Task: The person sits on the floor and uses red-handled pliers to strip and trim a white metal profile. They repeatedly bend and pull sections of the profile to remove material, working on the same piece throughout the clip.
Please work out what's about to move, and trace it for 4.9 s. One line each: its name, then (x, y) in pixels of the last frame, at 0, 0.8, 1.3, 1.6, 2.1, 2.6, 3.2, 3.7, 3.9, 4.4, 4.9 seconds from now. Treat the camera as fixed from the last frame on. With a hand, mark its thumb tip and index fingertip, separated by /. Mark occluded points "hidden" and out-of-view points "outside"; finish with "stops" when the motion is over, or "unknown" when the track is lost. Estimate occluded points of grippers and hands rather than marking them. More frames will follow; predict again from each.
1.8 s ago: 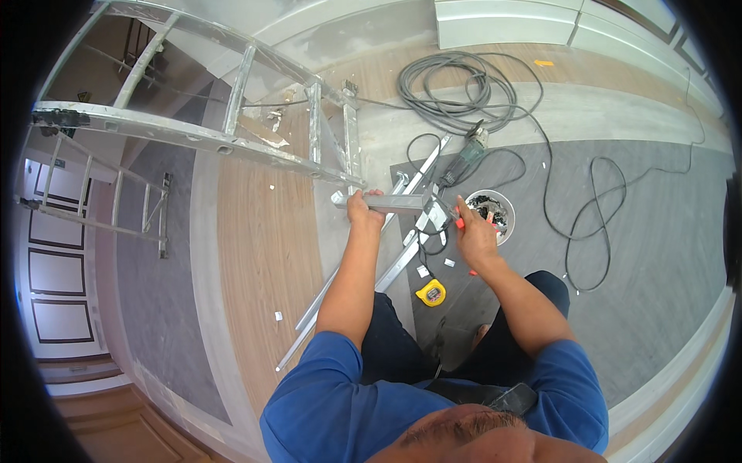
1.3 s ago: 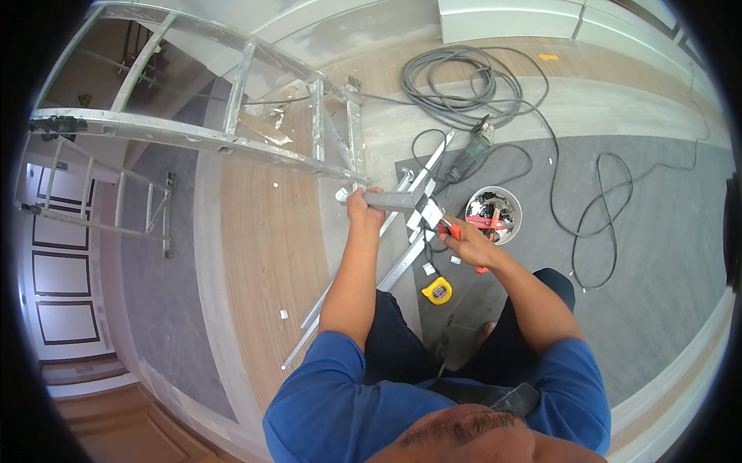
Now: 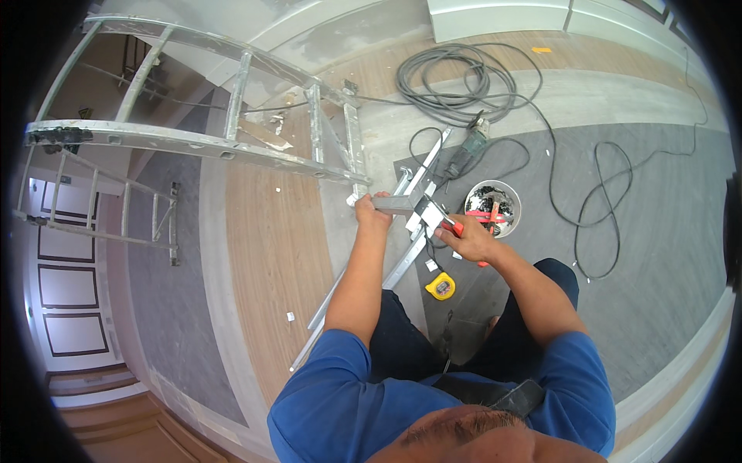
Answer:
white metal profile: (388, 204) (392, 205) (387, 210) (383, 208) (370, 207) (368, 204) (364, 204) (372, 205) (388, 209) (434, 224) (383, 204)
red-handled pliers: (453, 225) (454, 225) (454, 230) (466, 219) (465, 228) (463, 247) (459, 237) (456, 216) (465, 200) (481, 187) (505, 173)
left hand: (364, 195)/(372, 194) (373, 197)/(379, 198) (369, 193)/(373, 196) (359, 193)/(361, 195) (327, 187)/(341, 182) (322, 192)/(334, 188) (320, 194)/(331, 190) (328, 181)/(339, 180) (366, 169)/(377, 171) (453, 196)/(448, 194) (336, 177)/(352, 176)
right hand: (437, 235)/(442, 231) (437, 238)/(441, 234) (441, 245)/(451, 237) (468, 222)/(471, 214) (458, 240)/(472, 246) (459, 260)/(473, 258) (446, 245)/(459, 258) (450, 226)/(446, 228) (457, 208)/(448, 202) (478, 179)/(455, 178) (494, 178)/(482, 160)

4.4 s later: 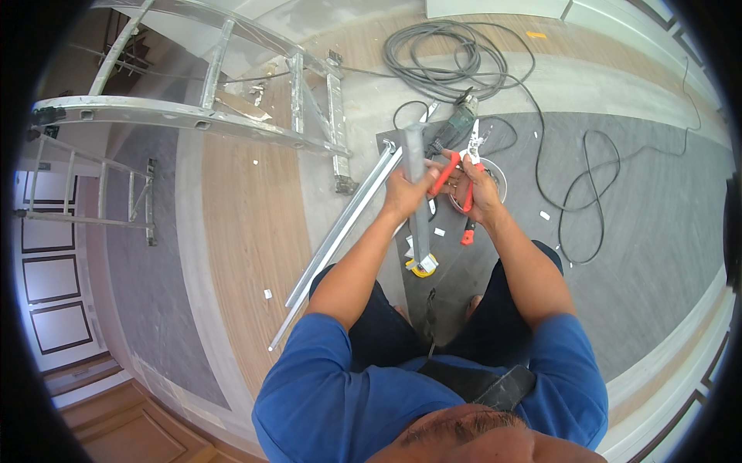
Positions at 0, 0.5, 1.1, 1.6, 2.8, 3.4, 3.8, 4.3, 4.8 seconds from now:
white metal profile: (417, 199) (364, 177) (409, 202) (372, 164) (362, 160) (375, 166) (372, 167) stops
red-handled pliers: (468, 163) (494, 150) (462, 161) (492, 163) (454, 192) stops
left hand: (438, 171)/(434, 168) (316, 148)/(333, 148) (429, 166)/(418, 158) (344, 139)/(340, 139) (333, 143)/(334, 144) (356, 151)/(366, 153) (357, 154)/(358, 153) (357, 158)/(345, 151) (348, 160)/(337, 151)
right hand: (466, 155)/(441, 153) (484, 155)/(471, 135) (459, 162)/(441, 157) (473, 168)/(471, 164) (445, 199)/(450, 207) (439, 197)/(442, 211) (440, 192)/(435, 202) stops

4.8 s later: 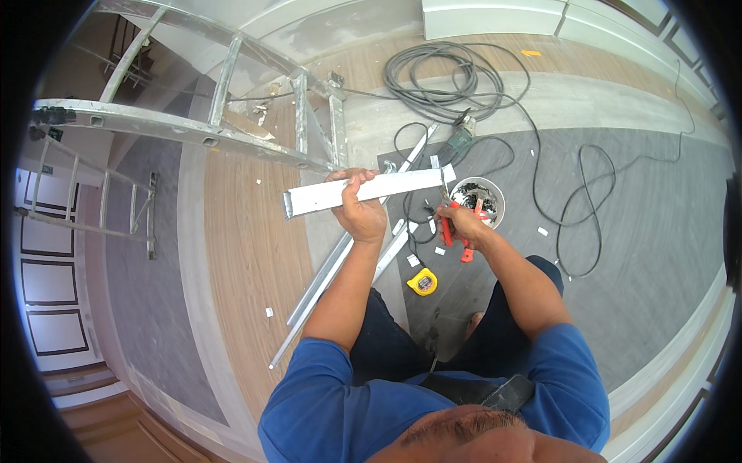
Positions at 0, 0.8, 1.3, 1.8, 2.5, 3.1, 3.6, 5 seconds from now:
white metal profile: (371, 188) (363, 186) (362, 190) (364, 191) (364, 192) (358, 183) (352, 181) (341, 185)
left hand: (352, 180)/(341, 172) (332, 183)/(321, 170) (328, 177)/(317, 160) (332, 178)/(318, 161) (315, 175)/(330, 170) (310, 169)/(326, 176) (317, 168)/(333, 170) (298, 166)/(314, 178)

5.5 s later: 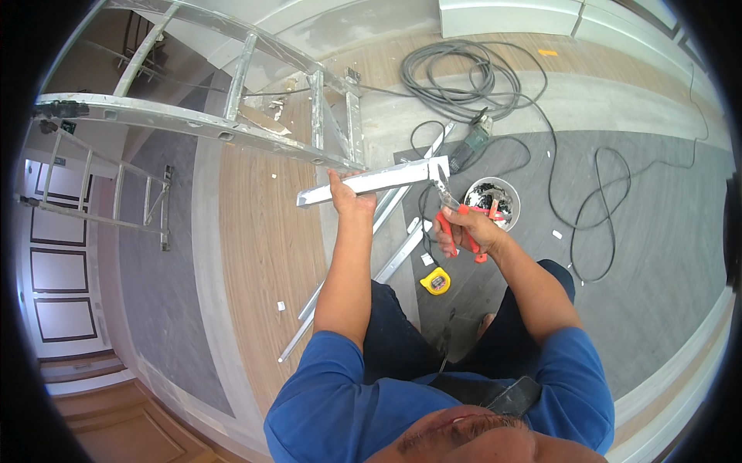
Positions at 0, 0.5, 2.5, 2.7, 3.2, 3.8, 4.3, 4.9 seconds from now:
white metal profile: (371, 182) (374, 172) (448, 138) (449, 139) (454, 119) (454, 98) (440, 77) (436, 68)
red-handled pliers: (452, 210) (468, 195) (531, 207) (536, 205) (547, 174) (551, 172) (528, 175) (532, 175)
left hand: (321, 167)/(339, 170) (367, 158)/(373, 162) (458, 109)/(453, 115) (483, 126)/(470, 126) (466, 99)/(468, 106) (516, 113)/(500, 102) (452, 53)/(460, 78) (444, 44)/(456, 70)
right hand: (443, 208)/(441, 228) (454, 196)/(455, 215) (520, 203)/(512, 224) (531, 208)/(531, 218) (538, 174)/(533, 195) (539, 179)/(537, 190) (514, 187)/(514, 200) (513, 179)/(514, 194)

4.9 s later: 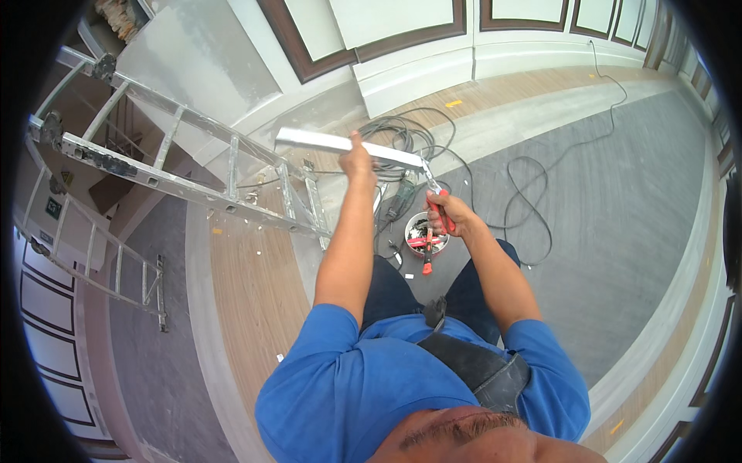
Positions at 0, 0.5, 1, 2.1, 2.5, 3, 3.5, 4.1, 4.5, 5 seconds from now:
white metal profile: (352, 146) (396, 136) (439, 172) (430, 166) (361, 139) (353, 141) (343, 147) (360, 160) (358, 138) (349, 155)
red-handled pliers: (437, 194) (427, 199) hidden hidden (434, 202) (437, 210) (426, 216) (433, 227) (442, 208) (452, 207)
left hand: (353, 131)/(364, 143) (407, 143)/(398, 145) (438, 176)/(428, 171) (425, 174)/(417, 169) (375, 123)/(377, 141) (377, 130)/(378, 144) (360, 129)/(363, 141) (335, 131)/(357, 130) (378, 123)/(373, 129) (338, 132)/(336, 141)
right hand: (424, 202)/(430, 213) (414, 206)/(420, 216) (415, 203)/(422, 197) (429, 203)/(430, 199) (423, 214)/(423, 222) (429, 214)/(426, 225) (422, 221)/(425, 229) (429, 228)/(418, 244) (441, 209)/(448, 208) (440, 211)/(449, 209)

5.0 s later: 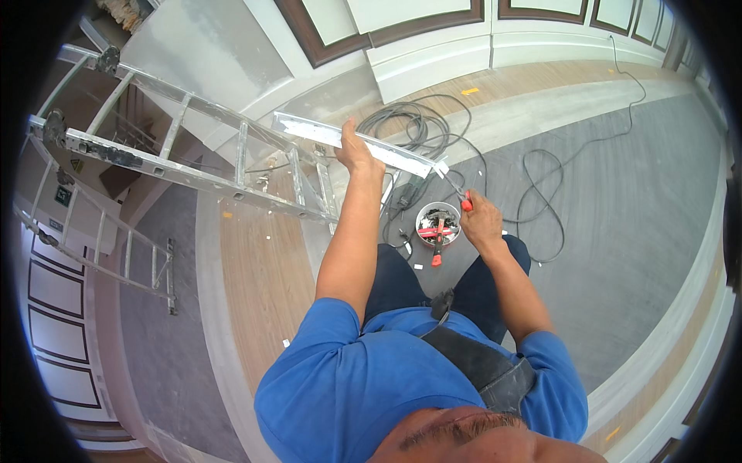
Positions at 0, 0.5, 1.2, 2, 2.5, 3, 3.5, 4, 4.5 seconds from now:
white metal profile: (359, 144) (331, 128) (351, 162) (357, 172) (423, 190) (410, 190) (403, 190) (367, 174) (323, 176)
red-handled pliers: (464, 200) (454, 220) (445, 257) (449, 234) (453, 198) (440, 189) (437, 191) (437, 179) (468, 215)
left hand: (347, 120)/(345, 129) (296, 107)/(302, 109) (335, 134)/(338, 141) (375, 154)/(364, 150) (434, 212)/(432, 193) (423, 212)/(425, 187) (415, 210)/(420, 186) (391, 177)/(385, 166) (309, 154)/(313, 165)
right hand: (452, 204)/(461, 202) (443, 219)/(447, 236) (436, 252)/(430, 266) (448, 224)/(437, 243) (462, 179)/(442, 192) (431, 181)/(417, 181) (426, 216)/(409, 180) (436, 190)/(418, 168) (453, 215)/(448, 219)

